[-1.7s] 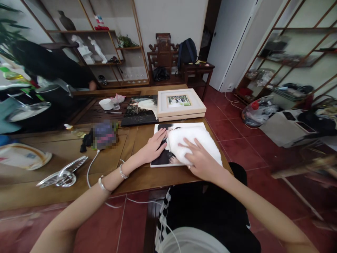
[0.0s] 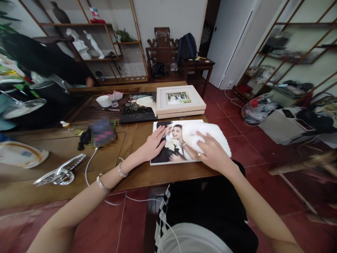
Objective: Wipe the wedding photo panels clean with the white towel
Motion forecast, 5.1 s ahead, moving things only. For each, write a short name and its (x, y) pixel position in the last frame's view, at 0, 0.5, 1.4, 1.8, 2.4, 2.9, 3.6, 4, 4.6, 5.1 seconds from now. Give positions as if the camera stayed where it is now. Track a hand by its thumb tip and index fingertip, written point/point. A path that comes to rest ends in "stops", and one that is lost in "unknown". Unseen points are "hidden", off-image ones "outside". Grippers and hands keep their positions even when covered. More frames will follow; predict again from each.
white fluffy towel: (206, 141) (178, 159) (170, 122) (185, 121) (208, 148) (204, 134) (209, 155) (202, 134) (206, 152) (196, 131)
left hand: (166, 141)/(168, 129) (161, 130)/(166, 125) (171, 145)/(172, 133) (171, 145)/(172, 131) (171, 145)/(171, 132) (171, 145)/(172, 133) (170, 145)/(170, 132) (170, 145)/(172, 132) (168, 142)/(170, 133) (167, 142)/(171, 133)
right hand: (200, 152)/(194, 150) (177, 183)/(171, 182) (161, 126)/(164, 128) (178, 124)/(181, 126) (210, 165)/(202, 165) (202, 140)/(207, 144) (214, 174)/(213, 179) (199, 144)/(201, 147) (207, 172)/(201, 174) (191, 142)/(189, 142)

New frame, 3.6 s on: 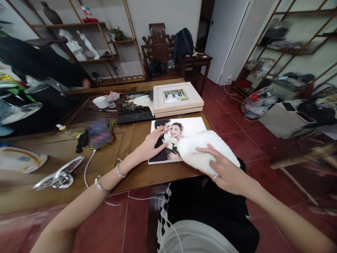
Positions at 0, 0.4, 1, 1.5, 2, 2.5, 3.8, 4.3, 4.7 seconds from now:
white fluffy towel: (207, 152) (200, 131) (204, 149) (193, 129) (197, 141) (191, 137) (192, 124) (177, 158) (204, 144)
left hand: (168, 144)/(168, 131) (168, 144)/(169, 131) (166, 141)/(168, 131) (165, 141)/(168, 132) (165, 141)/(168, 132) (165, 141)/(168, 132) (165, 139)/(168, 129) (157, 130)/(162, 122) (167, 140)/(172, 130)
right hand: (213, 171)/(212, 176) (197, 141)/(199, 144) (206, 170)/(200, 172) (189, 140)/(187, 140) (195, 158)/(191, 157) (187, 149)/(187, 151) (181, 132)/(178, 131) (178, 180)/(173, 180) (200, 157)/(200, 159)

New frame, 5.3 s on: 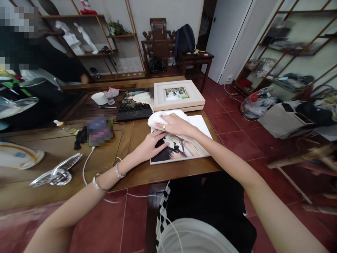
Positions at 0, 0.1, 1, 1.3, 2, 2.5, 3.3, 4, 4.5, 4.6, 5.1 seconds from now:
white fluffy towel: (167, 119) (169, 119) (208, 154) (199, 126) (202, 158) (194, 119) (193, 141) (192, 143) (187, 128) (185, 123) (198, 161)
left hand: (169, 143)/(172, 134) (169, 143)/(172, 133) (169, 143)/(170, 128) (169, 142)/(170, 128) (169, 143)/(170, 128) (168, 143)/(169, 127) (164, 138)/(168, 129) stops
right hand: (157, 124)/(164, 128) (160, 123)/(166, 128) (212, 174)/(211, 179) (194, 137)/(193, 137) (205, 179)/(205, 184) (186, 128)/(188, 129) (193, 156)/(193, 159) (196, 160)/(189, 165) (178, 141)/(179, 139) (174, 135)/(176, 133) (205, 184)/(197, 188)

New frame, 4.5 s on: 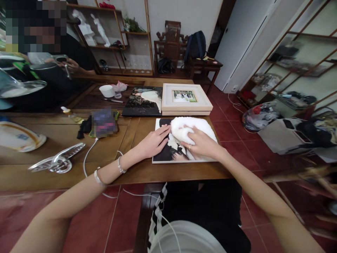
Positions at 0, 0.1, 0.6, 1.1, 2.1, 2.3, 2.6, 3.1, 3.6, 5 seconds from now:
white fluffy towel: (193, 131) (191, 126) (201, 166) (200, 127) (200, 132) (185, 122) (173, 120) (206, 124) (208, 152) (206, 142)
right hand: (182, 143)/(184, 142) (179, 137)/(181, 136) (207, 191)/(198, 193) (190, 135)/(188, 133) (193, 136)/(198, 140) (176, 126)/(182, 130) (167, 125)/(173, 128) (200, 132)/(201, 134) (217, 172)/(209, 178) (217, 158)/(204, 161)

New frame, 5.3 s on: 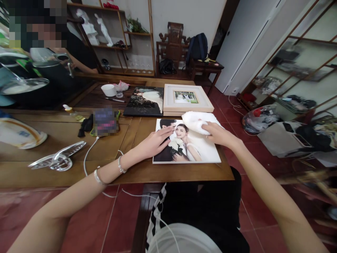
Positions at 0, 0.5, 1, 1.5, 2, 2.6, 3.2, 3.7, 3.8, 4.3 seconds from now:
white fluffy towel: (201, 123) (210, 155) (199, 131) (206, 149) (203, 148) (202, 142) (196, 138) (197, 141) (201, 155) (209, 141)
right hand: (210, 136)/(200, 134) (225, 175)/(208, 178) (204, 145)/(193, 143) (217, 169)/(201, 170) (212, 166)/(196, 166) (209, 160)/(193, 159) (200, 153)/(184, 150) (203, 158)/(186, 155) (211, 174)/(192, 174) (211, 155)/(200, 153)

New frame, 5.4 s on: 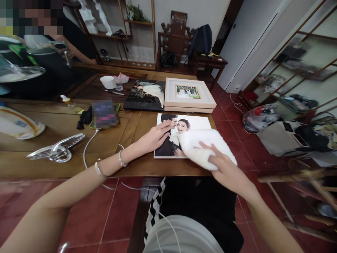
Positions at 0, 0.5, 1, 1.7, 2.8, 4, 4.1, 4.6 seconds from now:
white fluffy towel: (206, 148) (180, 115) (191, 118) (211, 157) (209, 148) (204, 161) (203, 155) (194, 125)
right hand: (218, 169)/(205, 169) (188, 121)/(180, 120) (198, 127)/(194, 127) (230, 178)/(216, 180) (223, 169)/(213, 172) (220, 186)/(202, 188) (215, 175)/(197, 175) (194, 136)/(184, 134)

